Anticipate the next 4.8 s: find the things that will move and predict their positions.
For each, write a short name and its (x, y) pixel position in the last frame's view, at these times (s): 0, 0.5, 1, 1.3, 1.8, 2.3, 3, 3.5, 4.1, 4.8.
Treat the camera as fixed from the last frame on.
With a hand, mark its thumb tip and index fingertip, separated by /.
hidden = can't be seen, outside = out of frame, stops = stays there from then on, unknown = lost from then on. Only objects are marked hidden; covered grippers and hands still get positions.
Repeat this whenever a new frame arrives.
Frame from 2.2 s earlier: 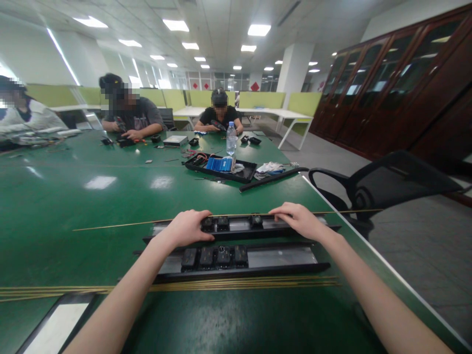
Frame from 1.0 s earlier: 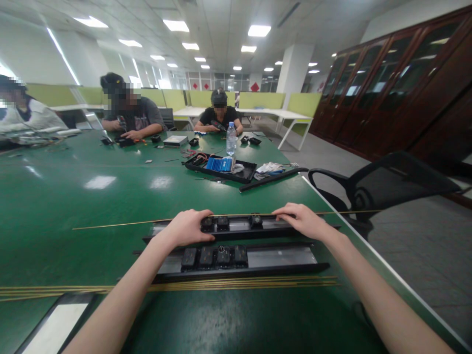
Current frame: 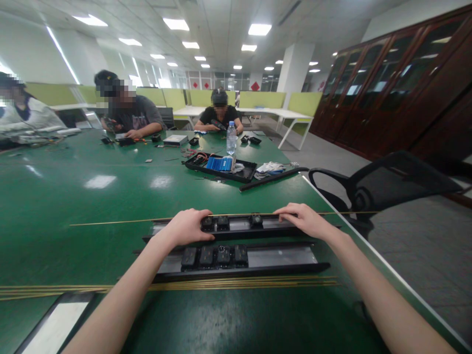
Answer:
right hand: (282, 215)/(274, 216) (284, 213)/(281, 217) (288, 213)/(285, 216) (291, 213)/(287, 216) (298, 214)/(292, 216) (302, 213)/(296, 215) (310, 213)/(305, 214) (313, 213)/(308, 214) (317, 213)/(313, 214) (274, 215)/(263, 210)

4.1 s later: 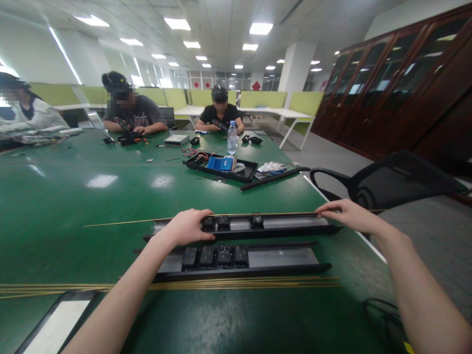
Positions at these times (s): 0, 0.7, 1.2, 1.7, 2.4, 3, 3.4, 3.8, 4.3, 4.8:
right hand: (319, 213)/(314, 214) (275, 215)/(264, 210) (270, 216)/(257, 213) (269, 215)/(257, 213) (270, 216)/(260, 213) (272, 216)/(262, 213) (275, 215)/(267, 214) (281, 214)/(273, 213) (290, 214)/(284, 216) (299, 213)/(296, 215)

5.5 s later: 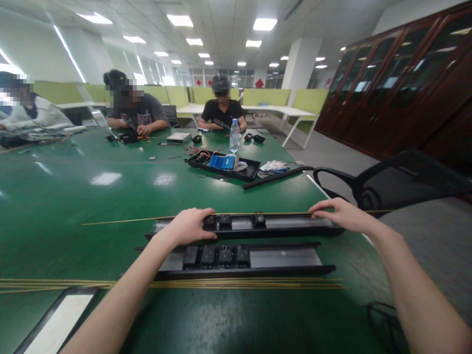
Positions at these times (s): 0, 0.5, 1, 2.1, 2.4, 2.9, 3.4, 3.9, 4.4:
right hand: (314, 213)/(309, 214) (320, 212)/(315, 214) (326, 212)/(321, 214) (281, 211)/(270, 194) (277, 214)/(263, 205) (276, 215)/(262, 211) (275, 215)/(262, 214) (274, 215)/(264, 216) (275, 215)/(268, 216)

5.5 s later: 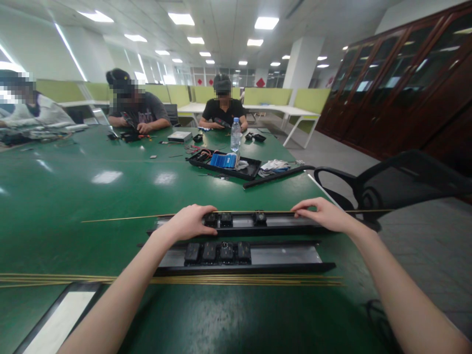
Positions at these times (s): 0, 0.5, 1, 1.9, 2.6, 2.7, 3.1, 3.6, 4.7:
right hand: (296, 211)/(293, 214) (311, 211)/(307, 213) (321, 212)/(318, 214) unknown

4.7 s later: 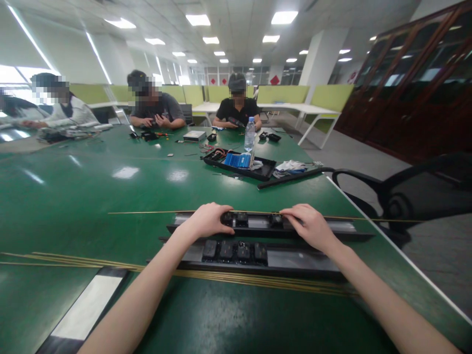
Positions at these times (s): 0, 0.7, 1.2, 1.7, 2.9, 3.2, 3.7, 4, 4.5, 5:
right hand: (287, 215)/(281, 215) (292, 215)/(284, 215) (295, 216)/(287, 215) (298, 216)/(291, 215) (311, 215)/(305, 217) (313, 215)/(306, 217) (317, 215)/(311, 218) (319, 216)/(314, 218) (326, 216)/(321, 219) (330, 217)/(327, 220)

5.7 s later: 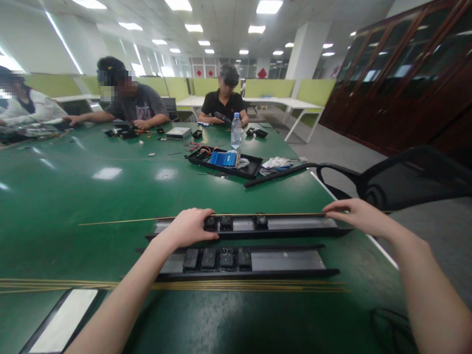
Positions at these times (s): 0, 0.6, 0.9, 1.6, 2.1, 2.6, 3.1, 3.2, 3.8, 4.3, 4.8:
right hand: (327, 214)/(324, 214) (334, 194)/(328, 181) (302, 203)/(294, 182) (277, 218)/(266, 216) (276, 217)/(266, 215) (276, 217)/(266, 215) (277, 217)/(269, 216) (277, 217)/(270, 216) (281, 216)/(272, 214) (283, 215)/(276, 215) (286, 215)/(279, 215)

